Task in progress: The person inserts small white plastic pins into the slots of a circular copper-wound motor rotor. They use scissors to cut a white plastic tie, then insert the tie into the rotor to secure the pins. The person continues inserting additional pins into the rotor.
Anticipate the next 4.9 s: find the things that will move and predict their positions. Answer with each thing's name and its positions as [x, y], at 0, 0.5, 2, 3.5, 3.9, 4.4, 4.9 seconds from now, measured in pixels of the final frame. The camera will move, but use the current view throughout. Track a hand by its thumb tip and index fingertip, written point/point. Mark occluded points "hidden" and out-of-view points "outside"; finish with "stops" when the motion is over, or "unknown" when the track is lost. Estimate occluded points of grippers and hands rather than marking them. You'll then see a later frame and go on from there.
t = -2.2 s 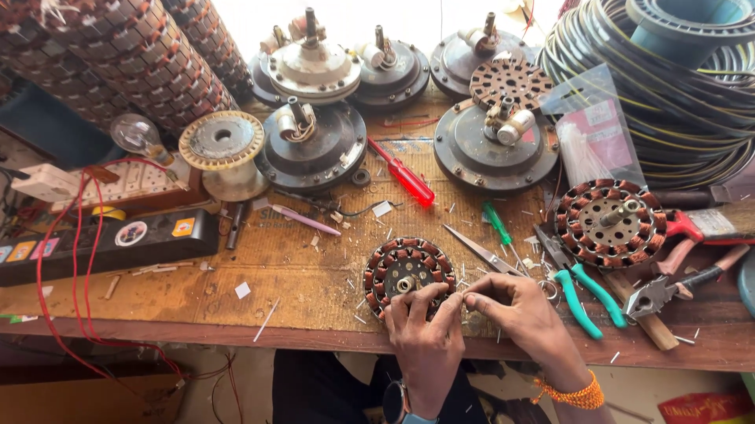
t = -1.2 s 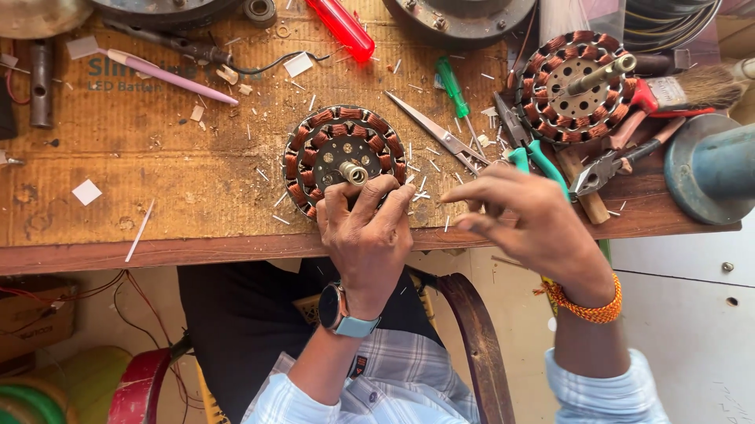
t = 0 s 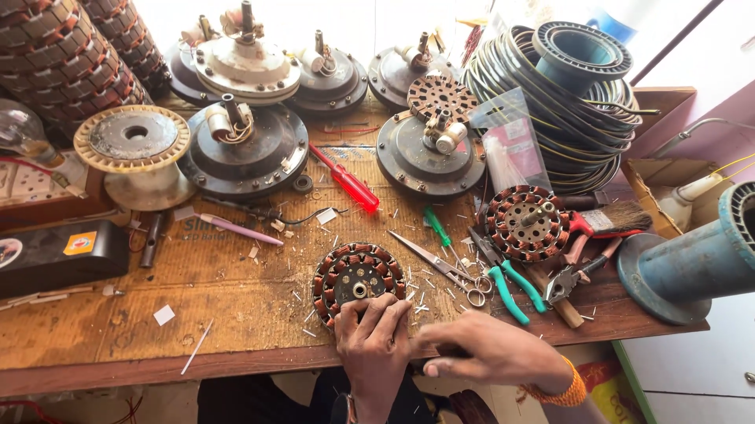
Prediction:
left hand: [407, 313]/[403, 302] [404, 311]/[402, 300] [362, 359]/[363, 347] [412, 314]/[410, 304] [411, 316]/[410, 305] [408, 316]/[399, 308] [389, 349]/[379, 324]
right hand: [428, 369]/[422, 343] [425, 335]/[410, 304] [397, 395]/[403, 377] [424, 314]/[422, 298] [443, 310]/[441, 300] outside [513, 350]/[520, 331]

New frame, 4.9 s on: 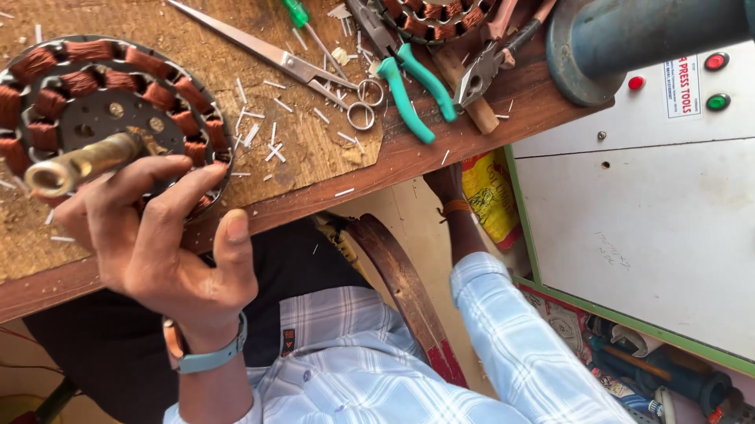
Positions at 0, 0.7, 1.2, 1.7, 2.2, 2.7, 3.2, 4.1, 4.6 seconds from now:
left hand: [236, 222]/[219, 180] [184, 207]/[174, 188] [198, 205]/[188, 185] [211, 206]/[200, 180] [217, 208]/[200, 178] [20, 267]/[4, 248] [50, 272]/[35, 263] [188, 297]/[188, 292] [175, 294]/[176, 288]
right hand: [412, 149]/[419, 128] [412, 140]/[424, 124] [407, 136]/[421, 118] [408, 133]/[417, 118] [420, 134]/[430, 118] [436, 178]/[430, 169] [454, 219]/[437, 200] [500, 185]/[481, 180] [359, 267]/[352, 260]

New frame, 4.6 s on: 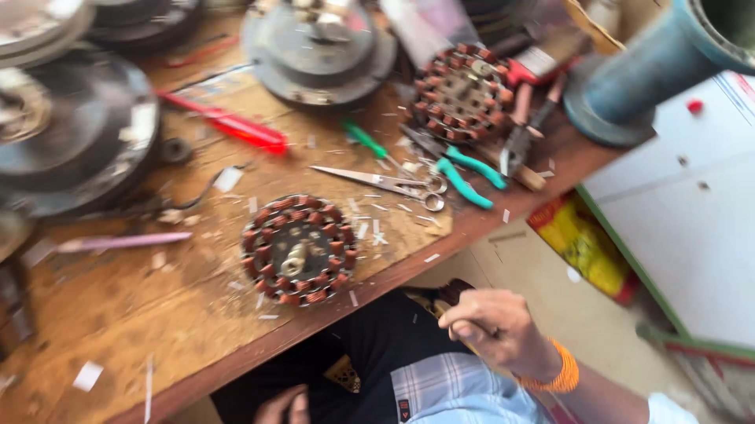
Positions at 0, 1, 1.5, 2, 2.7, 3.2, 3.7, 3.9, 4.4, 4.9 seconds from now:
white plastic tie: hidden hidden hidden hidden hidden [414, 339] [472, 308] [505, 352] [456, 318] [428, 318]
wooden-handled knife: [510, 168] [510, 168] [510, 168] [510, 167] [533, 179] stops
left hand: [307, 381]/[306, 375] [242, 361]/[230, 363] [304, 269]/[273, 243] [251, 381]/[245, 368] [503, 363]/[510, 326] [414, 353]/[443, 331] [412, 361]/[431, 346] [447, 336]/[455, 331] [462, 319]/[459, 319] [417, 304]/[425, 310]
right hand: [458, 324]/[451, 321] [446, 330]/[449, 326] [493, 299]/[486, 297] [541, 179]/[548, 173] [710, 256]/[712, 232] [556, 225]/[545, 236] [556, 230]/[528, 224] [521, 254]/[501, 244] [452, 311]/[443, 306] [438, 337]/[425, 305]

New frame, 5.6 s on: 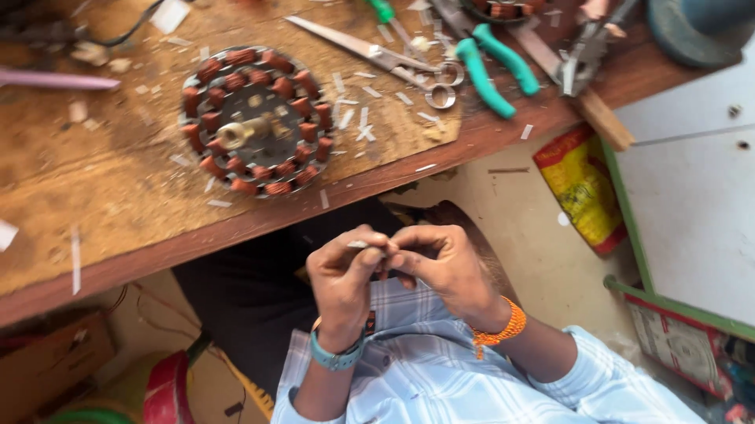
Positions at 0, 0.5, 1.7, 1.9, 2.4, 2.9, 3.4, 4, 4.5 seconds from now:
steel scissors: [382, 58] [382, 58] [375, 53] [422, 89] [558, 162] [488, 234] [470, 227] [494, 262] [567, 116]
white plastic tie: [385, 250] [425, 265] [417, 224] [397, 223] [432, 127] [475, 149] [488, 179] [460, 216] [441, 223]
left hand: [378, 246]/[383, 229] [401, 232]/[395, 216] [394, 260]/[402, 256] [382, 255]/[395, 251] [413, 195]/[425, 176] [429, 191]/[436, 184] [442, 212]/[423, 164] [456, 251]/[463, 247] [425, 216]/[438, 210]
right hand: [394, 258]/[387, 257] [413, 243]/[402, 234] [446, 84]/[443, 52] [480, 131]/[469, 83] [559, 191]/[554, 123] [517, 308]/[477, 233] [518, 308]/[489, 267] [582, 341]/[565, 314] [463, 217]/[460, 177]

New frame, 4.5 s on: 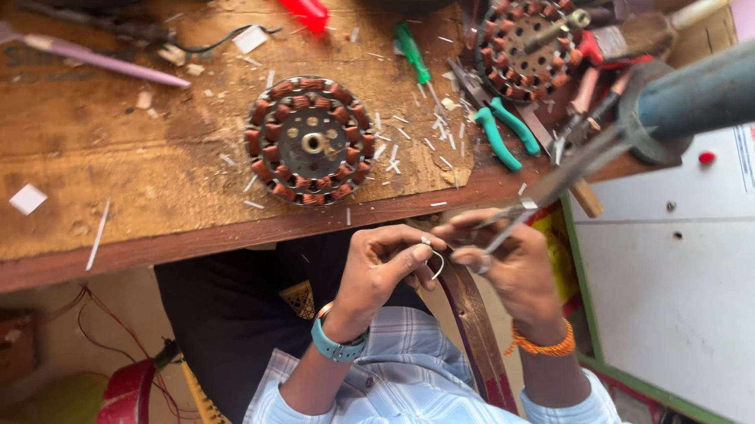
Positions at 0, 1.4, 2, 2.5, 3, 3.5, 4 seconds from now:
steel scissors: [564, 179] [456, 199] [533, 253] [521, 237] [515, 310] [557, 169] [428, 256]
white plastic tie: [439, 259] [429, 234] [436, 233] [434, 223] [439, 210] [446, 195] [427, 186]
left hand: [426, 251]/[437, 247] [424, 220]/[425, 202] [435, 218]/[437, 202] [428, 218]/[417, 190] [425, 249]/[439, 218] [406, 197]/[400, 187] [403, 194]/[402, 193]
right hand: [461, 256]/[459, 221] [432, 240]/[468, 182] [436, 235]/[458, 197] [440, 230]/[462, 197] [461, 232]/[471, 202] [496, 250]/[485, 205] [437, 336]/[407, 276]

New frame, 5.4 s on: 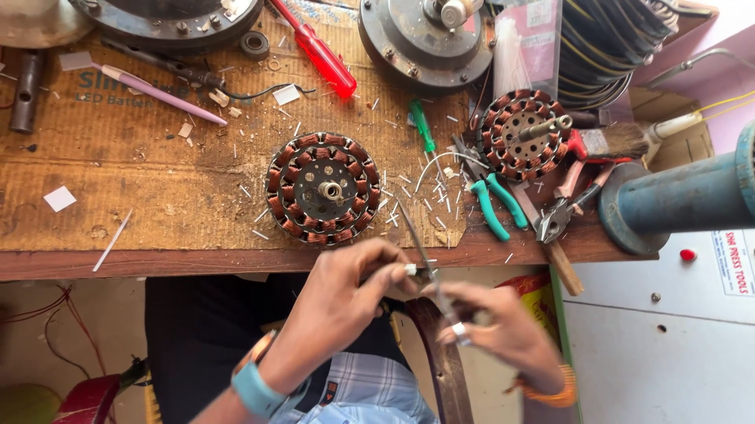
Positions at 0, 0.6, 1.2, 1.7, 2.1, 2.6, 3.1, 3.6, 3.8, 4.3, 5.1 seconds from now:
steel scissors: [427, 266] [472, 177] [422, 176] stops
white plastic tie: [409, 270] [346, 347] [264, 410] [267, 398] [273, 385] [333, 279] [315, 213] [318, 212] [320, 212] [326, 214] [332, 218]
left hand: [398, 270]/[405, 270] [337, 349]/[350, 345] [259, 401]/[281, 419] [282, 403]/[289, 402] [279, 385]/[282, 380] [331, 283]/[337, 272] [309, 211]/[317, 208] [315, 211]/[321, 207] [319, 211]/[327, 205] [323, 212]/[331, 205] [333, 221]/[337, 214]
right hand: [440, 339]/[432, 293] [478, 244]/[485, 186] [467, 217]/[465, 198] [429, 362]/[427, 357] [459, 193]/[445, 181] [389, 194]/[382, 191] [352, 227]/[350, 217] [361, 236]/[362, 238] [362, 238]/[362, 238] [362, 238]/[364, 238] [358, 234]/[366, 211]

